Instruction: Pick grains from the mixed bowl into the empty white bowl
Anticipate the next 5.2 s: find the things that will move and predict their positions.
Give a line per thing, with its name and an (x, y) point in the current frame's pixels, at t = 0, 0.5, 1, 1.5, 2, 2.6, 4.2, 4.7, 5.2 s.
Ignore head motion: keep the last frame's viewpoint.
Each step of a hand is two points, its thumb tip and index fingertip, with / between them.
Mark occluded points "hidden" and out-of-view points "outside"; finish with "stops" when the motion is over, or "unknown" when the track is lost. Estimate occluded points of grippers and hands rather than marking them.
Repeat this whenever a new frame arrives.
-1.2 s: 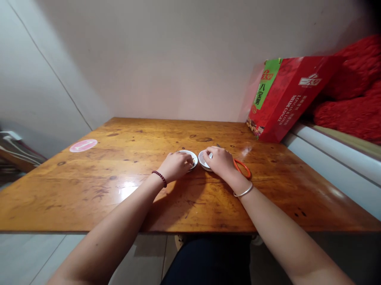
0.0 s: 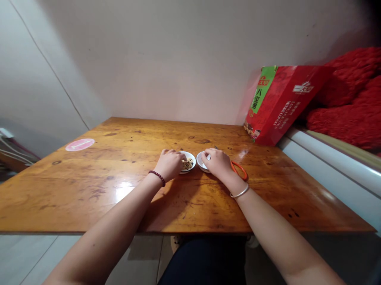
left hand: (179, 161)/(185, 162) (181, 164)/(184, 169) (182, 161)/(186, 161) (191, 155)/(189, 154) stops
right hand: (203, 153)/(203, 158) (203, 153)/(204, 158) (203, 153)/(204, 158) (209, 146)/(208, 153) (204, 150)/(206, 158) (204, 151)/(206, 158) (217, 153)/(217, 159) (216, 155)/(214, 160) (214, 148)/(213, 154)

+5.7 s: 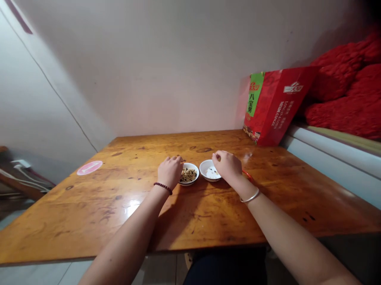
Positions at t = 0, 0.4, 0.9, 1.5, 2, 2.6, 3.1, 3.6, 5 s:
left hand: (181, 164)/(182, 165) (191, 176)/(192, 171) (192, 174)/(193, 168) (191, 175)/(194, 175) (190, 164)/(191, 164) (191, 163)/(191, 162) (193, 162)/(192, 162) stops
right hand: (215, 154)/(215, 159) (210, 155)/(210, 161) (206, 161)/(209, 168) (202, 165)/(203, 171) (205, 162)/(207, 169) (203, 162)/(205, 168) stops

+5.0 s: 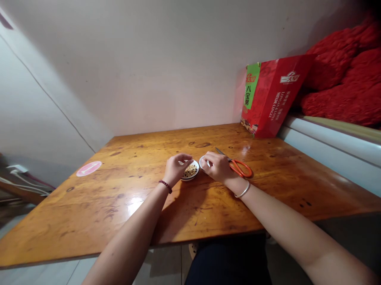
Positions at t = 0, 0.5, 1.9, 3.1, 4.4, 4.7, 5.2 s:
left hand: (193, 160)/(192, 160) (194, 160)/(192, 160) (195, 156)/(192, 158) (196, 157)/(191, 158) (178, 150)/(181, 152) (180, 152)/(182, 155) (183, 167)/(188, 171)
right hand: (202, 160)/(204, 165) (202, 159)/(205, 165) (203, 159)/(204, 165) (204, 160)/(205, 165) (206, 152)/(205, 158) (215, 155)/(216, 161) (213, 155)/(216, 159)

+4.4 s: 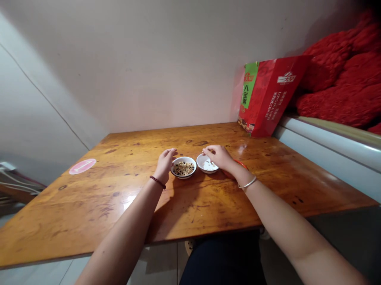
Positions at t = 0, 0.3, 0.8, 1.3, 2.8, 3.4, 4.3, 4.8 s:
left hand: (175, 148)/(178, 151) (177, 151)/(179, 153) (179, 166)/(185, 169) (179, 166)/(186, 166) (181, 166)/(188, 167) (182, 167)/(189, 170) (184, 168)/(191, 168) (181, 165)/(191, 165)
right hand: (203, 150)/(202, 157) (212, 154)/(212, 159) (210, 154)/(212, 158) (204, 152)/(206, 156) (200, 156)/(202, 160) stops

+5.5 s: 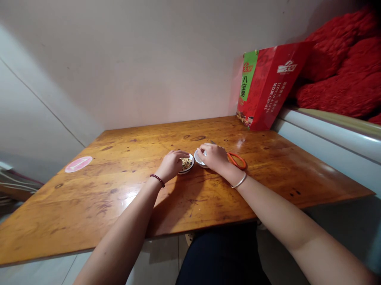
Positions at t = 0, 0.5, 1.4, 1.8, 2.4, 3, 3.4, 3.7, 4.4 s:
left hand: (178, 161)/(190, 159) (178, 162)/(190, 160) (181, 161)/(192, 158) (174, 155)/(181, 151) (173, 156)/(180, 152) (174, 157)/(180, 155) stops
right hand: (198, 149)/(200, 154) (196, 152)/(198, 156) (194, 155)/(196, 158) (195, 154)/(197, 157) (207, 149)/(209, 153) (203, 154)/(205, 156) (199, 154)/(200, 155) stops

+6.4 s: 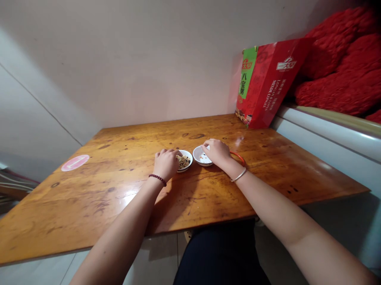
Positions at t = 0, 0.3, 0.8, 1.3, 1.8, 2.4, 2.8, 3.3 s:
left hand: (174, 158)/(181, 157) (175, 159)/(181, 159) (177, 160)/(184, 164) (177, 159)/(182, 162) (180, 160)/(186, 162) (179, 159)/(185, 158) (180, 157)/(183, 156) (184, 156)/(184, 154)
right hand: (202, 145)/(203, 148) (201, 143)/(202, 146) (200, 144)/(199, 146) (199, 144)/(198, 146) (200, 143)/(199, 145) (199, 144)/(198, 145) (198, 143)/(197, 145) (195, 144)/(194, 146)

